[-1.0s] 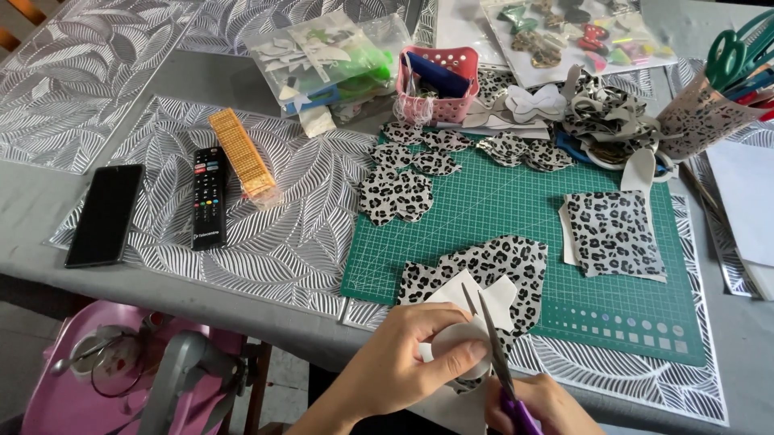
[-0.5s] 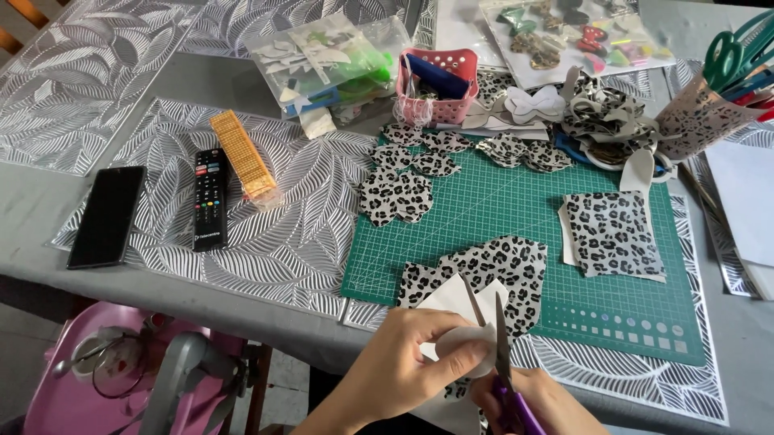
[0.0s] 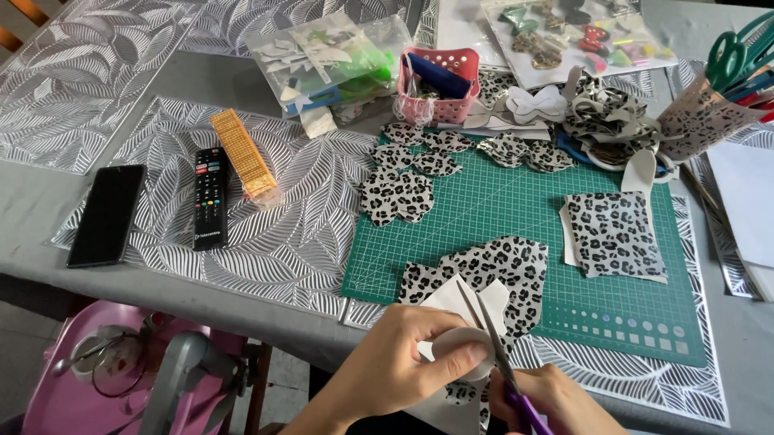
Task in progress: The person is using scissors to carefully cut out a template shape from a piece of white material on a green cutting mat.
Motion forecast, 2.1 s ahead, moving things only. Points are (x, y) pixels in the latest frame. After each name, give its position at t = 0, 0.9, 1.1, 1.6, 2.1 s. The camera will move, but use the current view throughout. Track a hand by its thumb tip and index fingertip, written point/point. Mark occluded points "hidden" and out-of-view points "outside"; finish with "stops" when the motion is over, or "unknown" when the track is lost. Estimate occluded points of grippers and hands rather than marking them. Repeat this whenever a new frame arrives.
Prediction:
purple-handled scissors: (502, 362) (510, 361) (504, 362) (501, 343) (496, 301)
white-backed leopard print sheet: (466, 338) (468, 346) (468, 345) (460, 336) (457, 305)
left hand: (487, 355)/(491, 359) (487, 328)/(488, 332) (493, 327)/(495, 336) (501, 312)/(508, 319) (491, 272)/(496, 287)
right hand: (491, 429)/(519, 422) (493, 425)/(526, 419) (484, 417)/(498, 417) (464, 381)/(471, 318) (458, 332)/(455, 350)

